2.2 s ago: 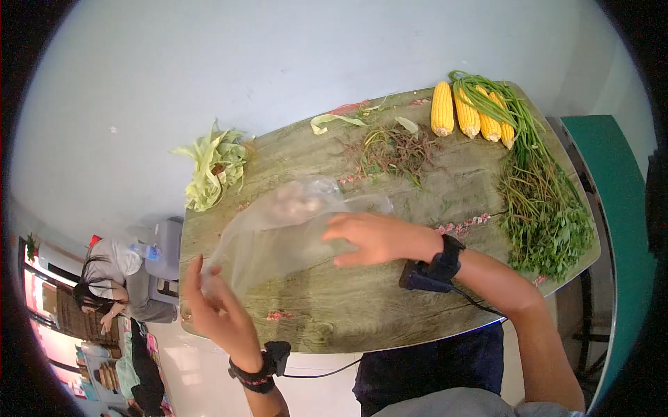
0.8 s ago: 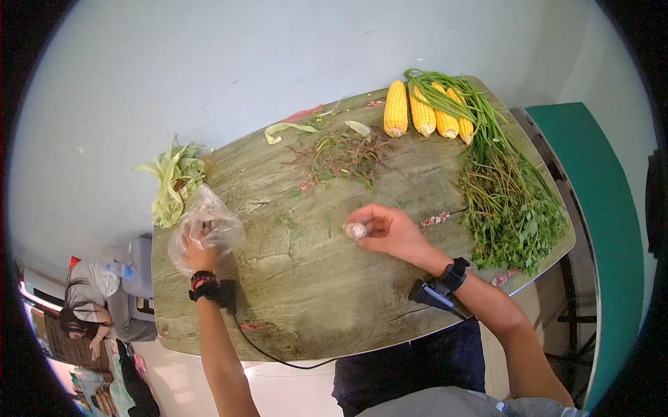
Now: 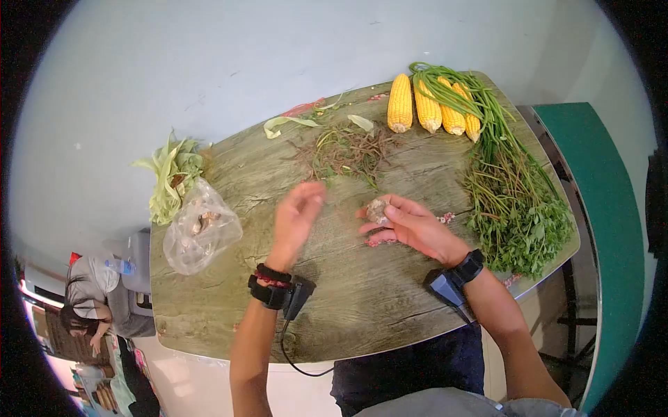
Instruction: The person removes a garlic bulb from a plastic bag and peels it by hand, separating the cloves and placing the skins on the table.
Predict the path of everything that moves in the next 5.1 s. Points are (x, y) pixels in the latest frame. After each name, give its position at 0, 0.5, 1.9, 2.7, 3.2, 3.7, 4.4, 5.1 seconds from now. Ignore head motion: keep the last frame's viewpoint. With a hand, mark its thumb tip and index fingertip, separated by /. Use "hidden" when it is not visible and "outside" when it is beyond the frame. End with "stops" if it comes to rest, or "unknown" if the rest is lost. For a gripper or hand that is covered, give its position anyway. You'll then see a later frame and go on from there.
garlic bulb: (378, 212) (294, 255) (367, 208) (363, 170) (354, 208) (358, 213) (366, 216) (357, 224)
left hand: (319, 198)/(325, 192) (260, 266)/(253, 248) (329, 286)/(335, 281) (331, 180)/(305, 168) (347, 214)/(345, 198) (357, 225)/(350, 202) (353, 222)/(351, 216) (335, 214)/(333, 215)
right hand: (388, 204)/(367, 204) (294, 249)/(285, 253) (374, 202)/(359, 207) (361, 173)/(371, 165) (355, 220)/(359, 191) (363, 228)/(357, 202) (365, 229)/(355, 209) (364, 233)/(351, 212)

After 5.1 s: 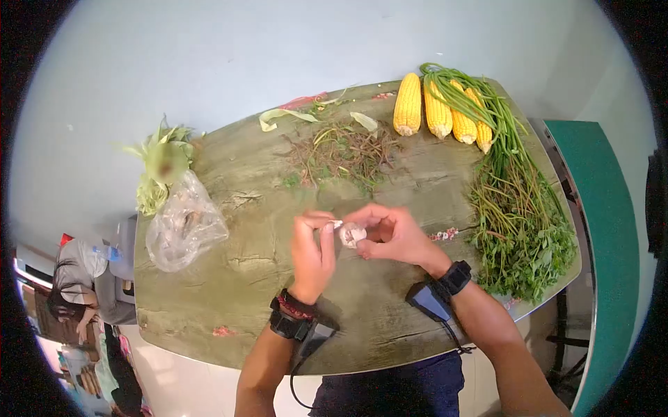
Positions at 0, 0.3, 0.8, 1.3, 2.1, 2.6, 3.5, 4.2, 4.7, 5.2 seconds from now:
garlic bulb: (352, 236) (355, 226) (353, 227) (356, 219) (356, 219) (355, 235) (351, 235) (367, 215) (382, 204) (380, 194)
white scrap of garlic skin: (337, 223) (327, 216) (329, 179) (313, 167) stops
left hand: (327, 222)/(326, 223) (317, 218)/(315, 216) (317, 179)/(312, 183) (303, 173)/(303, 163) (351, 225)/(345, 207) (352, 239)/(345, 233) (353, 241)/(344, 235) (325, 219)/(343, 225) (343, 227)/(337, 210) (346, 231)/(340, 214)
right hand: (358, 247)/(345, 222) (362, 241)/(348, 212) (361, 242)/(345, 215) (361, 233)/(349, 205) (360, 231)/(356, 203) (360, 248)/(353, 227) (352, 239)/(350, 238) (366, 215)/(361, 213) (383, 216)/(379, 192) (356, 233)/(355, 216)

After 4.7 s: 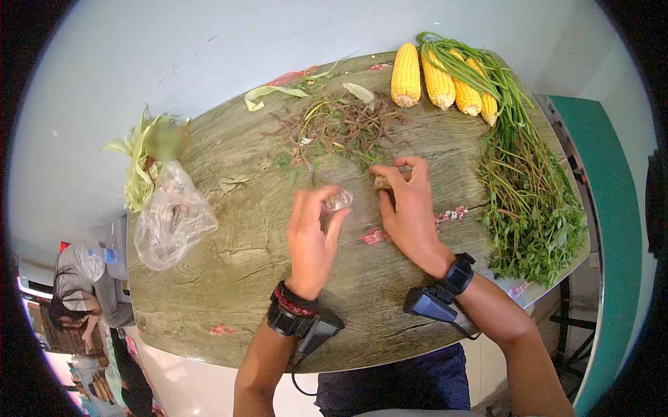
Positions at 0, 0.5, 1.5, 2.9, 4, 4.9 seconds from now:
garlic clove: (338, 201) (348, 206) (360, 206) (348, 220) (350, 223) (340, 222)
left hand: (341, 210)/(334, 190) (345, 214)/(337, 196) (325, 207)/(324, 191) (343, 224)/(339, 216) (348, 223)/(340, 225) (340, 227)/(348, 216)
right hand: (385, 195)/(380, 169) (357, 216)/(355, 197) (361, 213)/(357, 197) (353, 230)/(348, 215) (349, 235)/(350, 222) (366, 228)/(364, 215)

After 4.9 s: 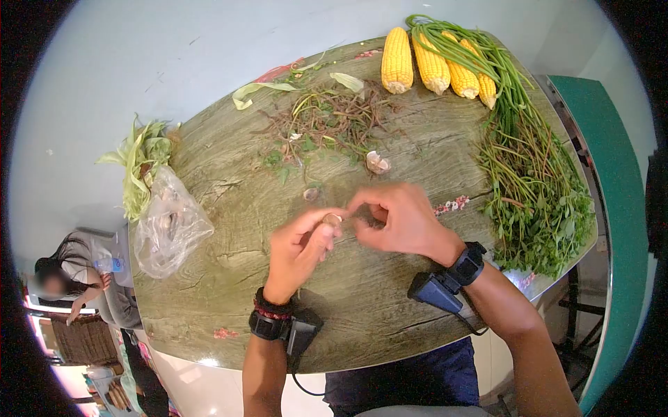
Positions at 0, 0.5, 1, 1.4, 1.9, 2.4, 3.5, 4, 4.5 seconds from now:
garlic clove: (332, 221) (342, 222) (347, 219) (349, 226) (343, 223) (349, 208) (349, 221) (343, 231) (341, 233)
left hand: (333, 226)/(340, 213) (334, 229)/(336, 213) (337, 225)/(336, 213) (338, 232)/(339, 227) (310, 210)/(315, 217) (334, 223)/(337, 205) (357, 229)/(351, 214) (360, 229)/(360, 215) (358, 231)/(356, 219)
right hand: (360, 225)/(358, 212) (344, 231)/(348, 214) (349, 228)/(349, 221) (350, 232)/(354, 224) (345, 231)/(339, 223) (347, 210)/(338, 201) (349, 219)/(338, 193) (340, 241)/(338, 200) (339, 242)/(336, 203)

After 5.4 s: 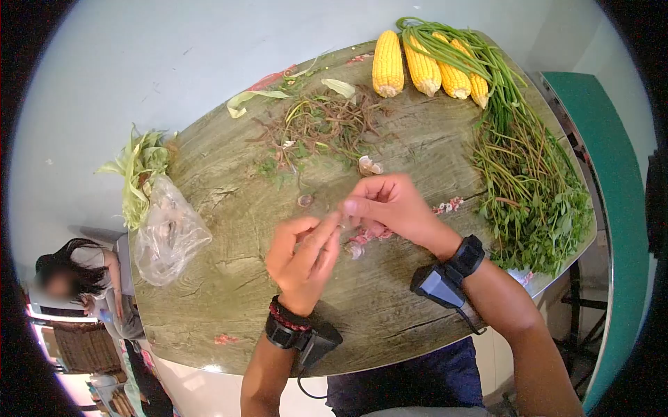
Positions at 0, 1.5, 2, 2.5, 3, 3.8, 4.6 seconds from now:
garlic clove: (345, 212) (339, 232) (337, 209) (337, 215) stops
left hand: (332, 229)/(333, 216) (303, 217)/(299, 210) (332, 226)/(324, 209) (328, 228)/(328, 218) (327, 228)/(327, 222) (306, 219)/(302, 220) (325, 222)/(322, 215)
right hand: (344, 208)/(345, 217) (340, 230)/(334, 233) (345, 207)/(332, 204) (343, 212)/(335, 213) (342, 215)/(335, 214) (341, 222)/(338, 221) (341, 227)/(337, 215)

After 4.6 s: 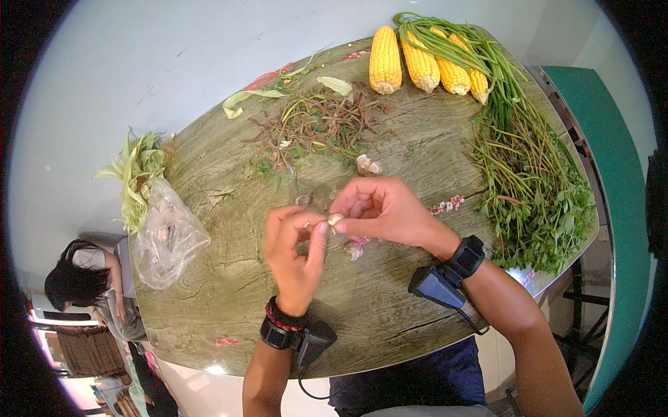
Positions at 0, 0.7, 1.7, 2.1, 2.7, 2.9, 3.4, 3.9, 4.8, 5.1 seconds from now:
garlic clove: (335, 220) (336, 228) (334, 230) (338, 219) (341, 211) (339, 204) (338, 213) (337, 219) stops
left hand: (323, 224)/(319, 217) (320, 227)/(319, 224) (304, 222)/(304, 220) (284, 215)/(282, 217) (301, 217)/(305, 206) (300, 217)/(302, 203) (326, 223)/(323, 211) (324, 226)/(324, 215) (326, 229)/(325, 221) (323, 227)/(318, 226)
right hand: (339, 228)/(335, 216) (339, 235)/(335, 226) (340, 237)/(339, 228) (340, 228)/(339, 217) (342, 220)/(336, 207) (341, 213)/(337, 197) (341, 222)/(337, 209) (343, 225)/(337, 212) stops

